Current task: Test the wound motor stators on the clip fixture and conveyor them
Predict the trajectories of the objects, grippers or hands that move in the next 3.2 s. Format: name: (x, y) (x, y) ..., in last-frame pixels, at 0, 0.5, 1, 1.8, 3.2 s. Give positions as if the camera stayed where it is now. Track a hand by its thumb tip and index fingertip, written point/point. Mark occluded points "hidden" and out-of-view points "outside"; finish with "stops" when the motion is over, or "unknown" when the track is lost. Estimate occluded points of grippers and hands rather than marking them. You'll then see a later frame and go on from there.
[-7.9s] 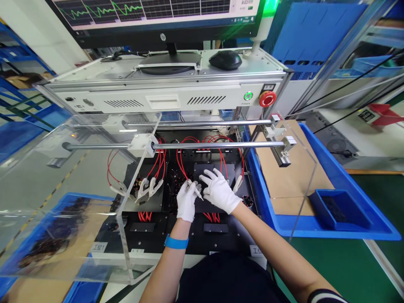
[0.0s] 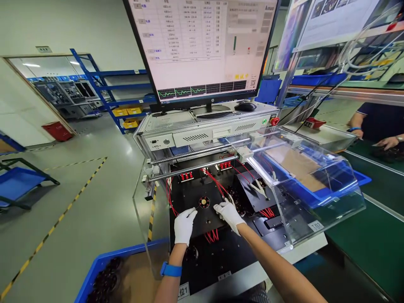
left hand: (194, 211)/(195, 208) (206, 213)/(210, 213) unknown
right hand: (213, 205)/(216, 213) (226, 199)/(229, 185) (211, 194)/(213, 192) (213, 189)/(214, 189) (217, 188)/(220, 185)

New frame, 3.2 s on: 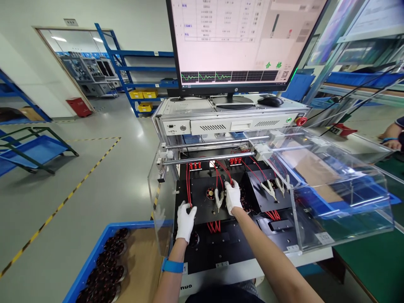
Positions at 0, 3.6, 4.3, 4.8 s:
white test clip with red leads: (270, 190) (250, 178) (250, 209) (250, 209)
white test clip with red leads: (188, 210) hidden (209, 202) (209, 202)
left hand: (193, 208)/(191, 205) (258, 174)/(243, 172) (262, 239)/(250, 219) (257, 221)/(248, 211)
right hand: (227, 182)/(230, 179) (273, 172)/(272, 161) (273, 179)/(267, 179) unknown

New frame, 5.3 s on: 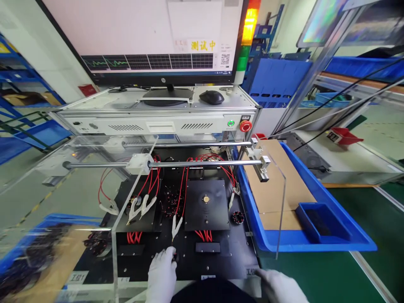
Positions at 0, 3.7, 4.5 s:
left hand: (168, 263)/(175, 254) (211, 209)/(212, 208) (188, 225)/(181, 220)
right hand: (263, 286)/(253, 276) (217, 186)/(220, 180) (209, 203)/(202, 198)

